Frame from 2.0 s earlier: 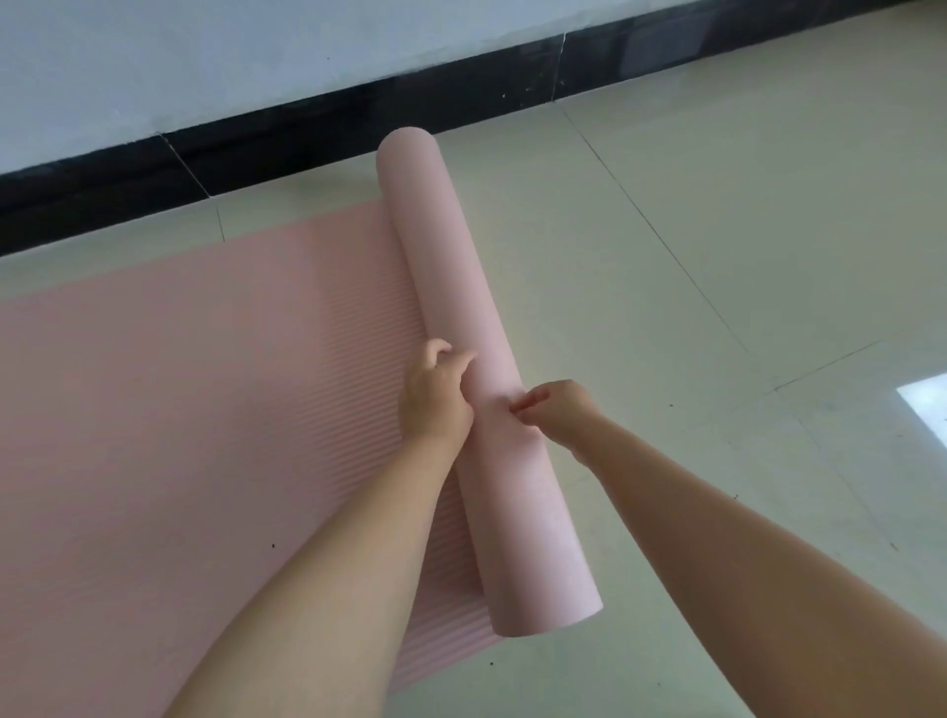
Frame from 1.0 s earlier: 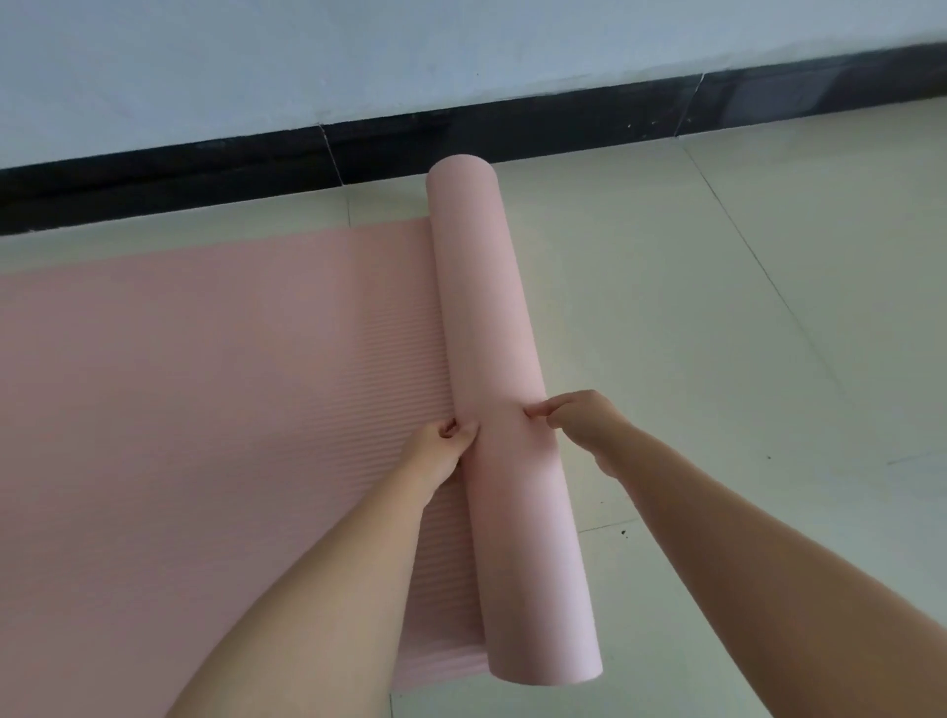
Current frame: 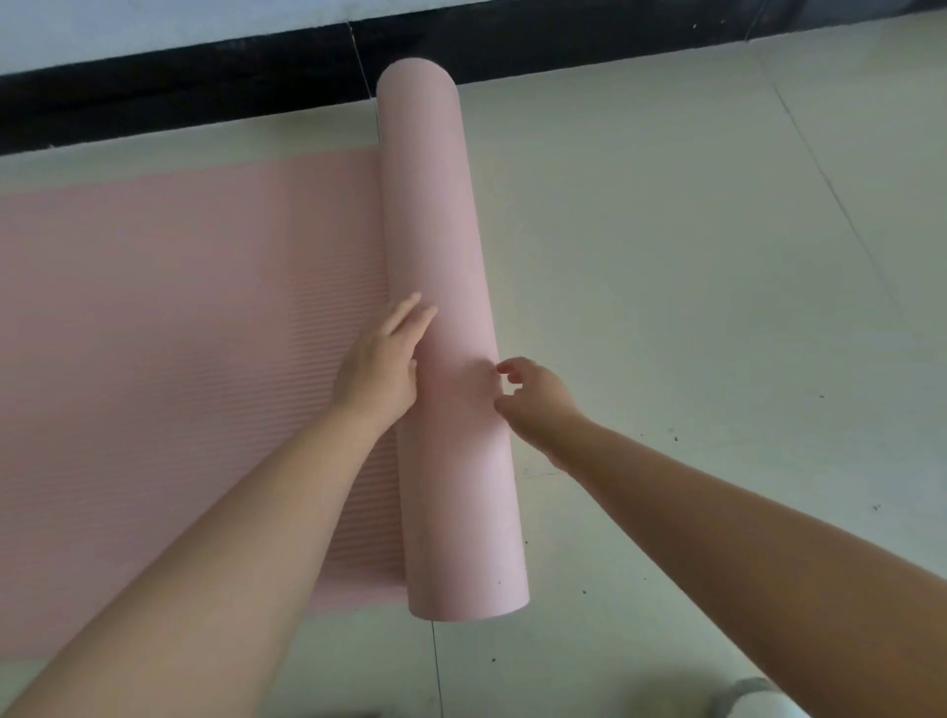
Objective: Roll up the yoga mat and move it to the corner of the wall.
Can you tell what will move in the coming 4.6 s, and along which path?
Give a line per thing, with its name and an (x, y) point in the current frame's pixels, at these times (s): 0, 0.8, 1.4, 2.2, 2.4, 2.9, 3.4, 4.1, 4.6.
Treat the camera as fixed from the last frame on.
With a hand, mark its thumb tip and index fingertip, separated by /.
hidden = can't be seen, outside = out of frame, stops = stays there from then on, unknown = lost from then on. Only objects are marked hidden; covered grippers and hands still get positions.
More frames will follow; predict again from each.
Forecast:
pink yoga mat: (318, 348) (257, 342) (230, 314) (106, 317) (94, 322) outside outside outside outside
left hand: (401, 352)/(431, 292) (364, 361)/(397, 312) (361, 348)/(367, 310) (170, 356)/(247, 320) (156, 338)/(208, 327) (106, 359)/(116, 338) (17, 364)/(39, 350) outside/(2, 349) outside/(7, 353)
right hand: (505, 392)/(492, 364) (443, 419)/(450, 409) (352, 405)/(381, 401) (245, 447)/(290, 427) (255, 435)/(264, 450) (137, 435)/(182, 412) (60, 464)/(107, 431) outside/(36, 476) (15, 462)/outside

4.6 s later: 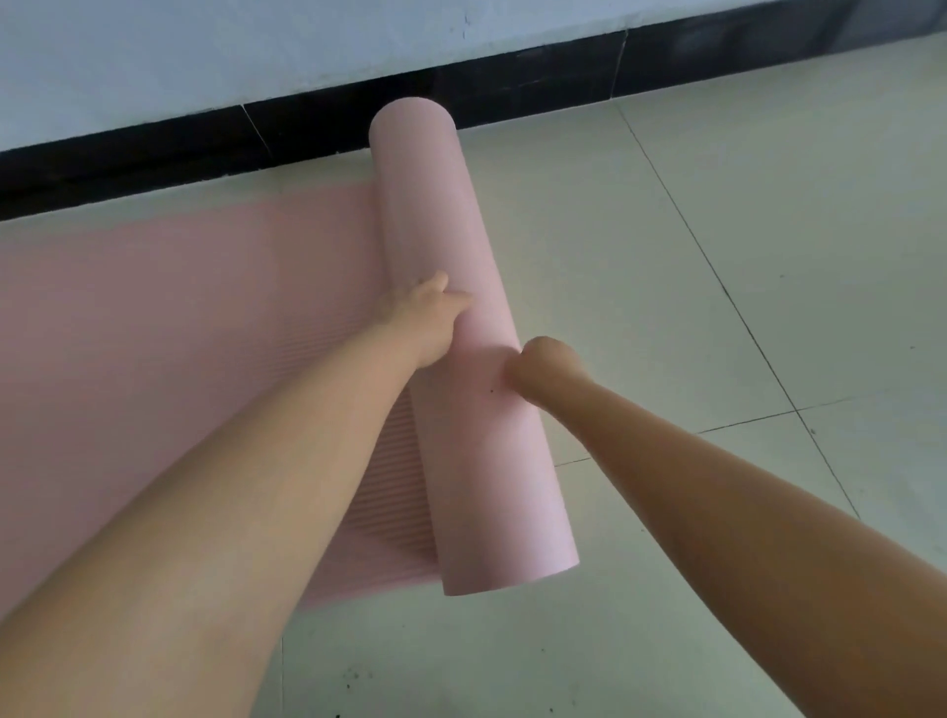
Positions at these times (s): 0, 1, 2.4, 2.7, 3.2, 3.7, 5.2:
pink yoga mat: (363, 303) (236, 398) outside outside outside outside outside
left hand: (430, 309)/(472, 284) (266, 333)/(294, 317) outside/(26, 349) outside/(4, 359) outside/(9, 360) outside outside
right hand: (524, 366)/(520, 386) (299, 466)/(347, 412) (31, 471)/(58, 447) (1, 505)/(30, 449) (46, 504)/(65, 480) outside outside

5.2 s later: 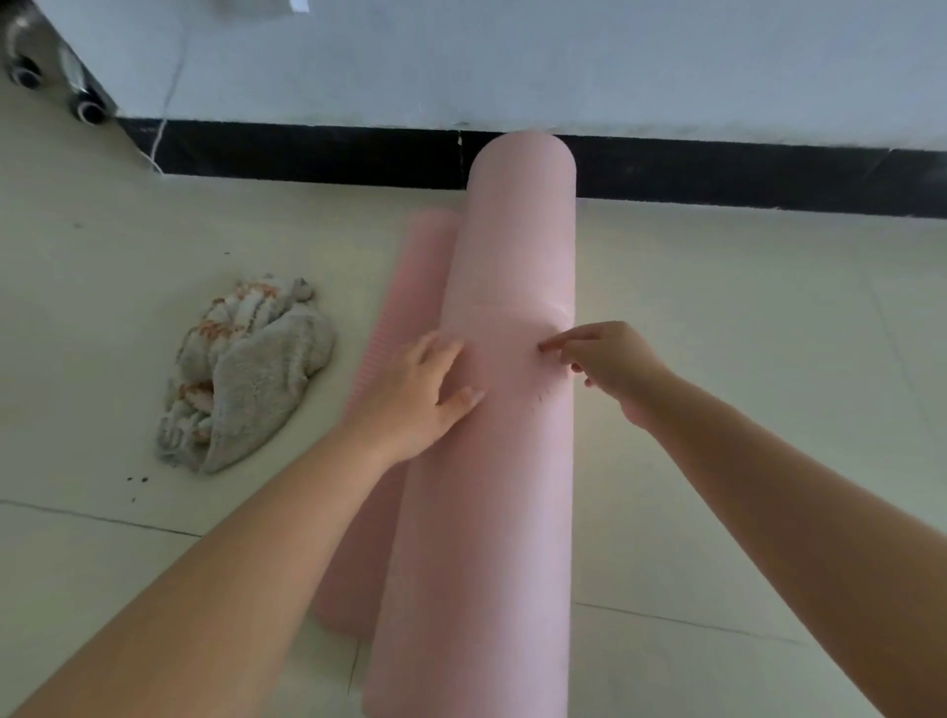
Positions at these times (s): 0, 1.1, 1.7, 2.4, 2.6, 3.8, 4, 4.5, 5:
pink yoga mat: (496, 429) (482, 371) (511, 382) outside outside outside outside hidden hidden
left hand: (476, 383)/(458, 332) (416, 274)/(411, 303) (472, 266)/(458, 286) outside unknown
right hand: (565, 354)/(537, 347) (535, 228)/(550, 262) (561, 271)/(568, 282) outside unknown

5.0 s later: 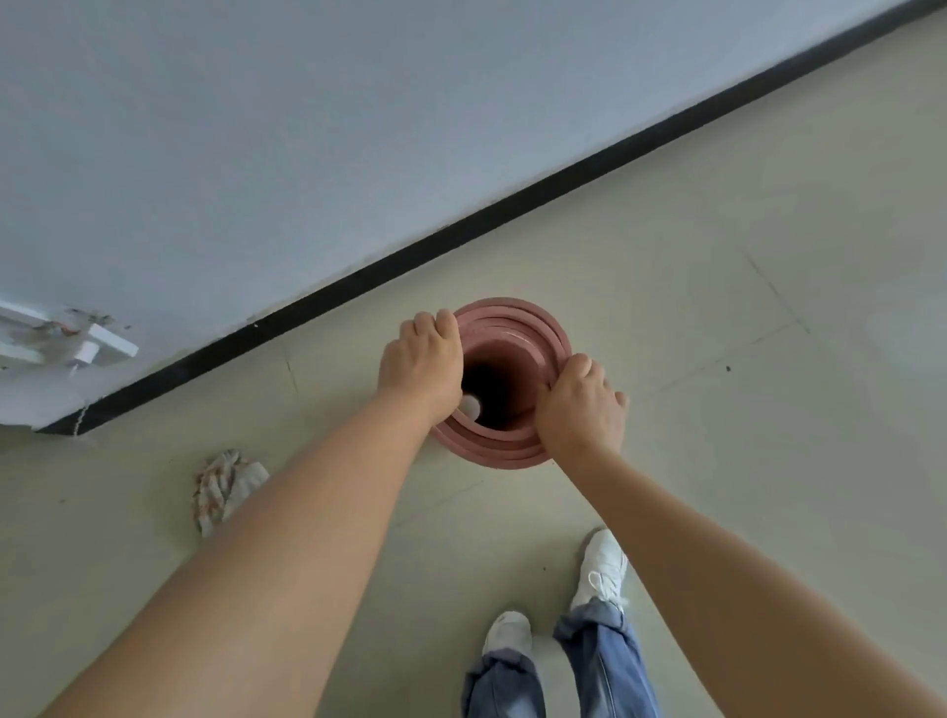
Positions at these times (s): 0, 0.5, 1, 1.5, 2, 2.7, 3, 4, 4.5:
pink yoga mat: (500, 385) outside outside outside outside outside outside outside outside
left hand: (441, 364)/(440, 318) outside unknown
right hand: (554, 377)/(567, 372) outside unknown

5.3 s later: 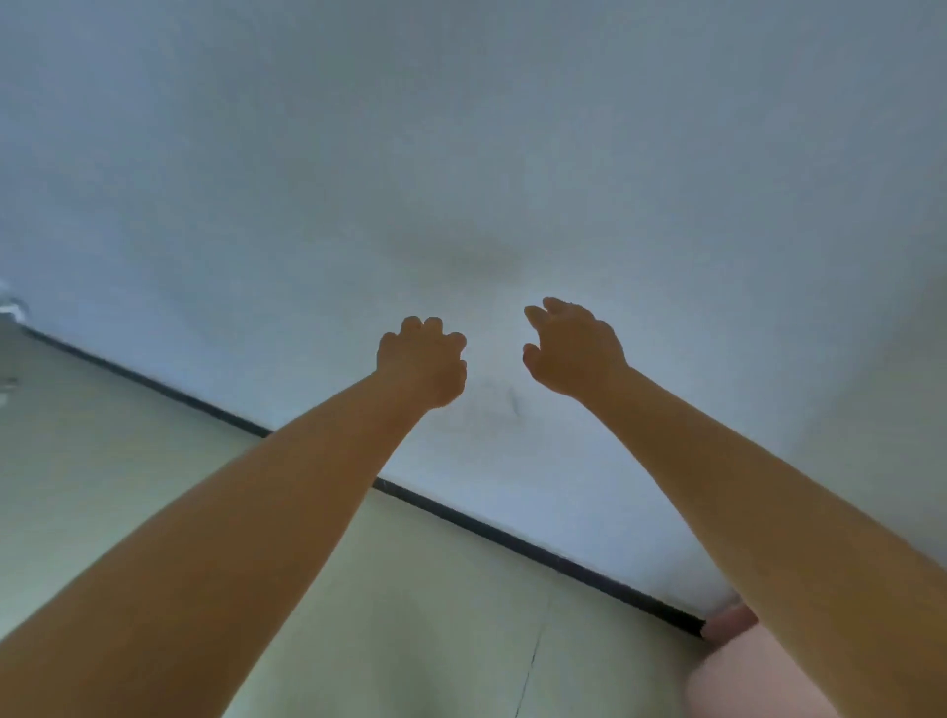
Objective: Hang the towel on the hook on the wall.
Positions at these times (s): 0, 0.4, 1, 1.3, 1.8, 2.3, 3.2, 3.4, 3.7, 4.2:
left hand: (462, 347)/(457, 326) outside outside outside outside outside outside outside outside outside
right hand: (529, 339)/(531, 314) outside outside outside outside outside outside outside outside outside

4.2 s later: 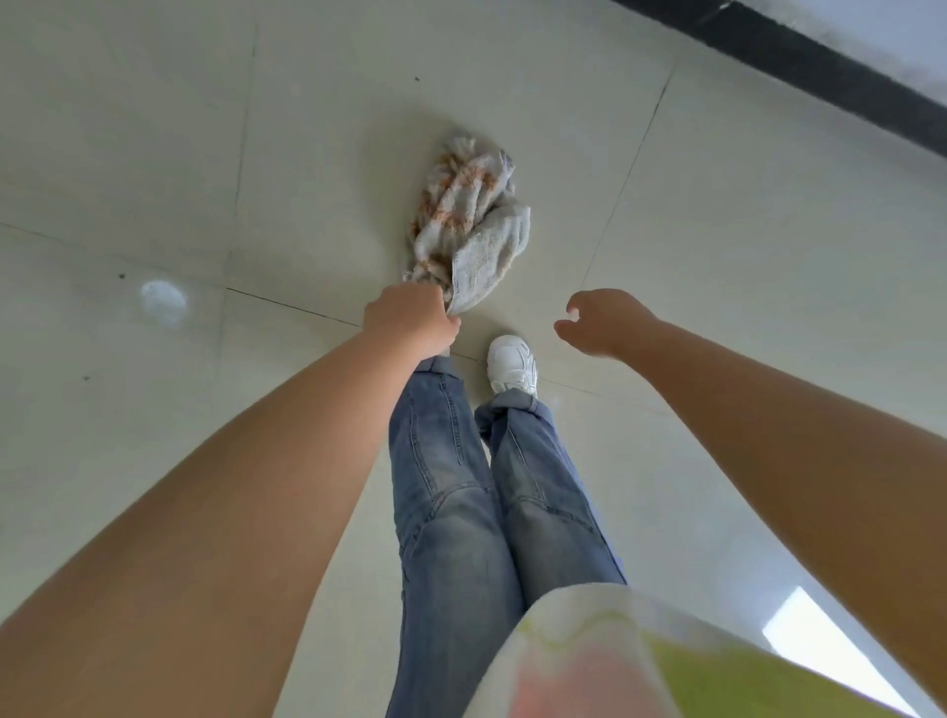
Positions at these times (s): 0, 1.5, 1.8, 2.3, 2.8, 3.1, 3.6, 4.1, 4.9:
beige towel with orange pattern: (468, 225) (585, 222) outside hidden hidden hidden outside outside outside
left hand: (451, 314)/(426, 319) (492, 183)/(490, 194) unknown
right hand: (561, 321)/(569, 313) (698, 217)/(680, 217) outside unknown

